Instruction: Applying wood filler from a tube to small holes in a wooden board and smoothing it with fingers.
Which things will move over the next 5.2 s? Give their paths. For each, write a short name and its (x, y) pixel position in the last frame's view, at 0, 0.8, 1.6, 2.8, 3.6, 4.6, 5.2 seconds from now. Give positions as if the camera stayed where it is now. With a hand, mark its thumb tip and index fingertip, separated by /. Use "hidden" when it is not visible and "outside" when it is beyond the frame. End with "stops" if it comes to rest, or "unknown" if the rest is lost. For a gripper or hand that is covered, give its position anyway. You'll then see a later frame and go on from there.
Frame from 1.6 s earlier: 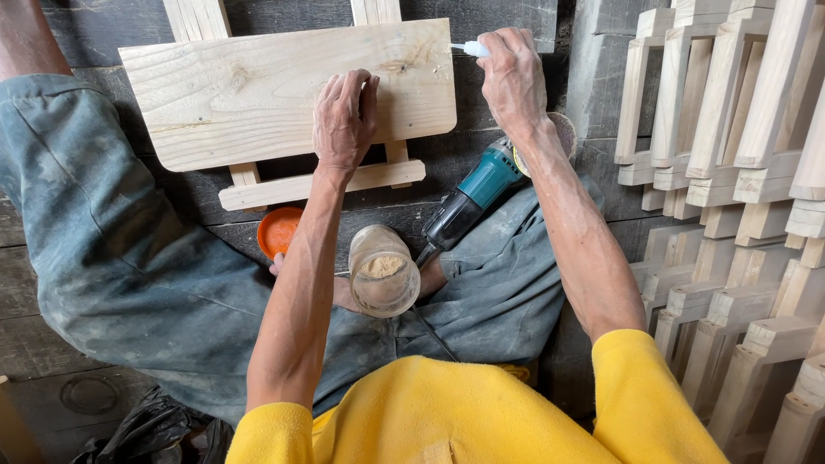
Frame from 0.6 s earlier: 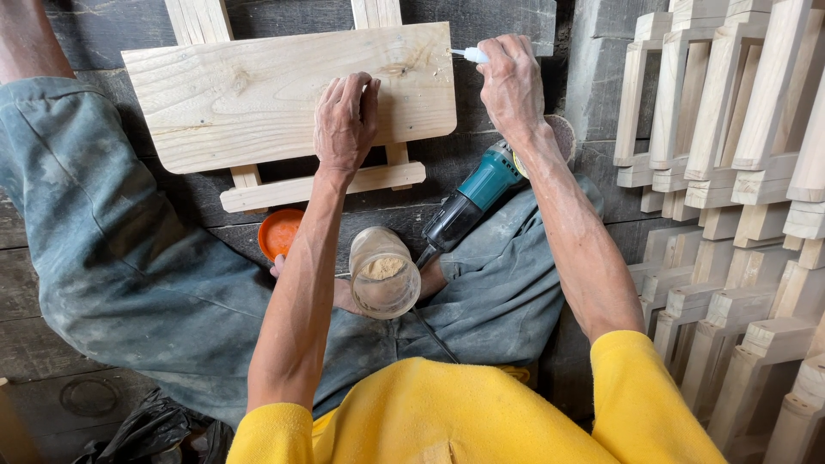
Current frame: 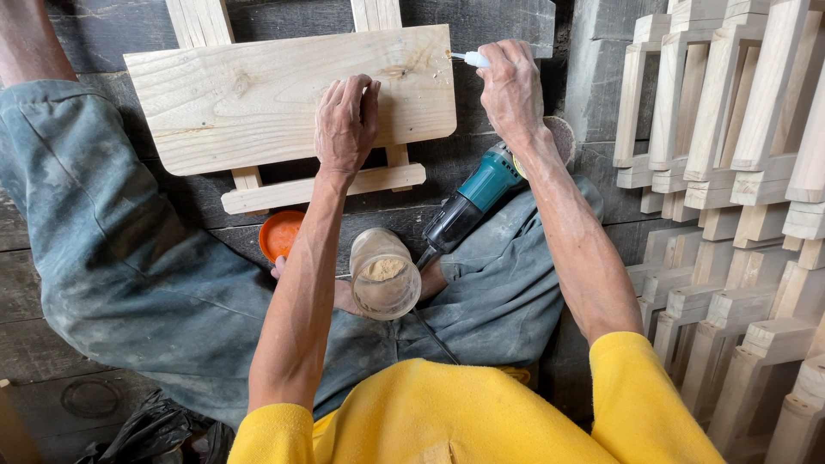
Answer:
small white glue bottle: (476, 58) (482, 61) (360, 115) (342, 92) stops
left hand: (374, 85)/(370, 93) (375, 86)/(371, 94) (374, 126)/(371, 103) (351, 101)/(345, 82) stops
right hand: (483, 71)/(482, 58) (483, 73)/(486, 61) (400, 233)/(401, 236) (421, 178)/(421, 185) (459, 57)/(450, 56) (425, 85)/(457, 41) (438, 80)/(476, 38)

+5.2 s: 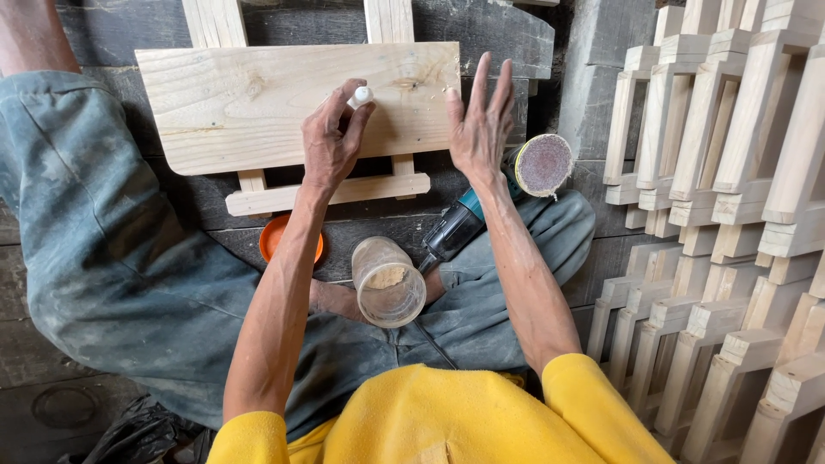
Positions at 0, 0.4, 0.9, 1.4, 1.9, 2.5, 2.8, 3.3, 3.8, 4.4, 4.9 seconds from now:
small white glue bottle: (361, 97) (362, 96) (365, 96) (374, 103) (484, 72) (485, 84) (487, 81) (480, 92) (445, 92) (466, 102) (426, 166)
left hand: (370, 105)/(364, 85) (371, 104)/(365, 85) (373, 107)/(367, 84) (370, 112)/(371, 86) (374, 108)/(364, 90) (382, 112)/(385, 95) (387, 104)/(421, 72) (385, 118)/(417, 80) (340, 80)/(332, 74) (335, 97)/(326, 82) (379, 161)/(358, 115)
right hand: (449, 93)/(488, 56) (434, 109)/(467, 66) (426, 119)/(441, 86) (366, 112)/(368, 83) (473, 79)/(484, 60) (474, 89)/(482, 72) (474, 91)/(488, 72) (467, 101)/(479, 81) (449, 103)/(450, 82) (457, 111)/(470, 96) (418, 176)/(438, 157)

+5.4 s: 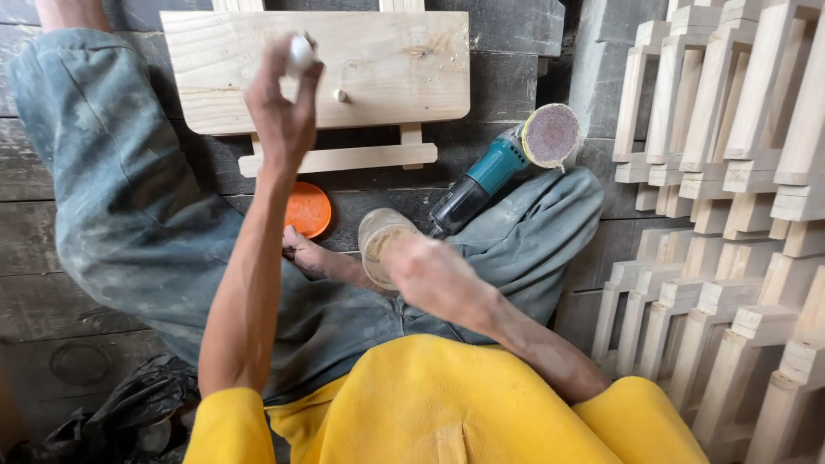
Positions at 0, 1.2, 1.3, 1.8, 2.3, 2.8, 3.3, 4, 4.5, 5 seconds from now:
left hand: (323, 65)/(307, 44) (312, 46)/(298, 26) stops
right hand: (394, 259)/(395, 269) (432, 65)/(431, 78) (429, 57)/(429, 64) (400, 92)/(425, 48) (400, 93)/(425, 47) (395, 104)/(422, 56) (396, 93)/(423, 46) (424, 78)/(454, 30) (437, 81)/(464, 36) (448, 70)/(477, 46)

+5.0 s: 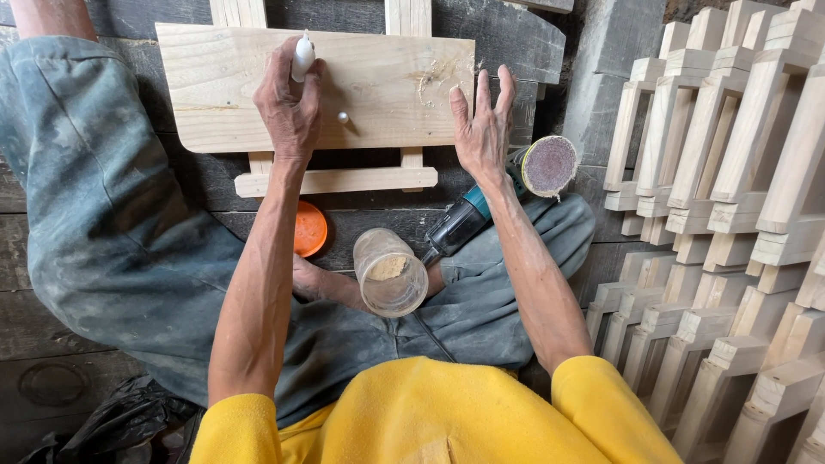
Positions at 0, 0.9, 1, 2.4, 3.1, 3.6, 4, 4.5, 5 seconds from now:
small white glue bottle: (303, 57) (303, 59) (304, 57) (304, 58) (304, 58) (303, 57) (297, 54) (466, 100) (503, 77)
left hand: (315, 62)/(305, 43) (316, 62)/(307, 46) (316, 63)/(308, 45) (317, 61)/(306, 45) (315, 62)/(306, 43) (314, 62)/(307, 43) (311, 59)/(299, 40) (468, 114)/(466, 95) (417, 93)/(415, 98)
right hand: (455, 95)/(483, 71) (484, 85)/(503, 74) (477, 89)/(498, 65) (437, 110)/(468, 63) (446, 106)/(485, 68) (461, 91)/(476, 58) (446, 109)/(472, 60) (473, 119)/(474, 82) (511, 90)/(507, 66)

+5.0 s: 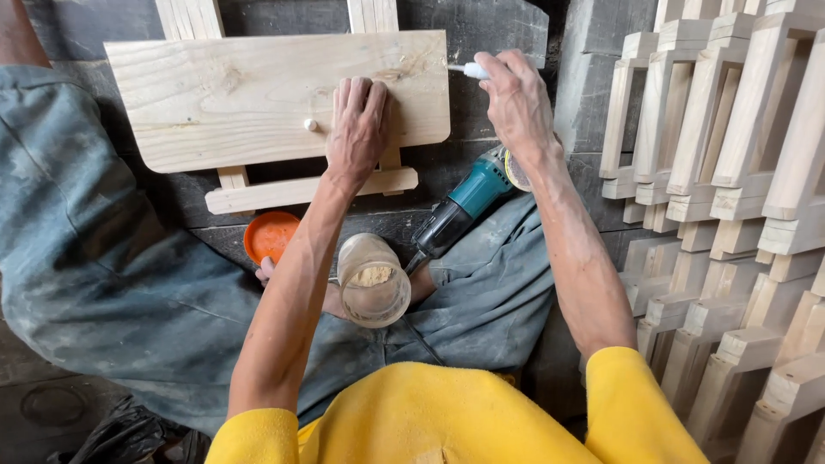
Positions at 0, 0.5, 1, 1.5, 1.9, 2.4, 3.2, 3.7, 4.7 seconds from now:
small white glue bottle: (476, 71) (475, 65) (474, 67) (474, 67) (477, 71) (446, 82) (432, 84) (394, 155) (243, 87)
left hand: (383, 96)/(382, 102) (374, 94)/(380, 102) (376, 95)/(379, 104) (377, 96)/(379, 103) (376, 96)/(380, 104) (362, 97)/(371, 78) (361, 100)/(372, 82) (408, 174)/(398, 146) (258, 86)/(239, 70)
right hand: (486, 83)/(479, 58) (481, 76)/(482, 61) (481, 78)/(482, 61) (481, 78)/(481, 62) (480, 83)/(482, 66) (449, 91)/(452, 73) (438, 95)/(438, 76) (405, 168)/(408, 141) (387, 278)/(384, 284)

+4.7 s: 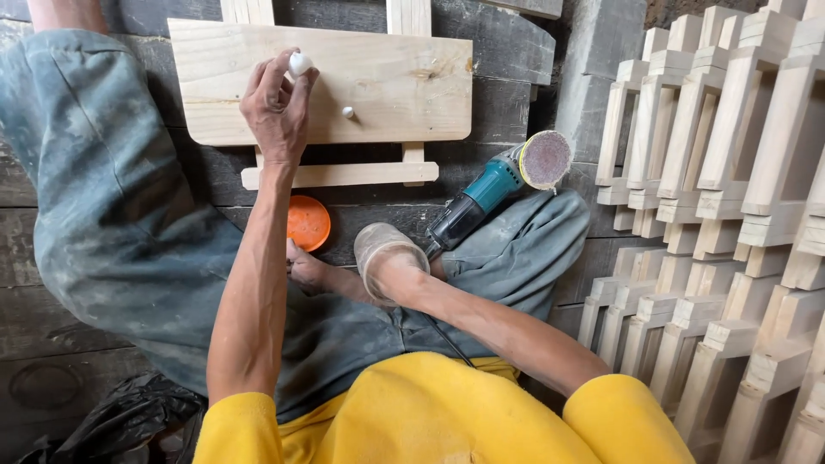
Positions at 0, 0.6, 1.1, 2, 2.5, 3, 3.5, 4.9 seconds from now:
small white glue bottle: (299, 66) (320, 74) (317, 71) (317, 68) (317, 66) (288, 88) (224, 203) (331, 212)
small white bottle cap: (348, 112) (348, 112) (348, 112) (348, 112) (348, 112) (348, 112) (348, 112) (349, 211)
left hand: (312, 66)/(298, 50) (330, 78)/(318, 57) (330, 74)/(317, 56) (329, 71)/(317, 55) (329, 71)/(316, 55) (303, 93)/(284, 78) (233, 195)/(219, 196) (333, 219)/(325, 201)
right hand: (396, 270)/(393, 277) (443, 81)/(439, 78) (444, 79)/(448, 64) (418, 105)/(453, 57) (411, 111)/(435, 61) (449, 156)/(474, 124) (439, 204)/(444, 186) (338, 220)/(337, 206)

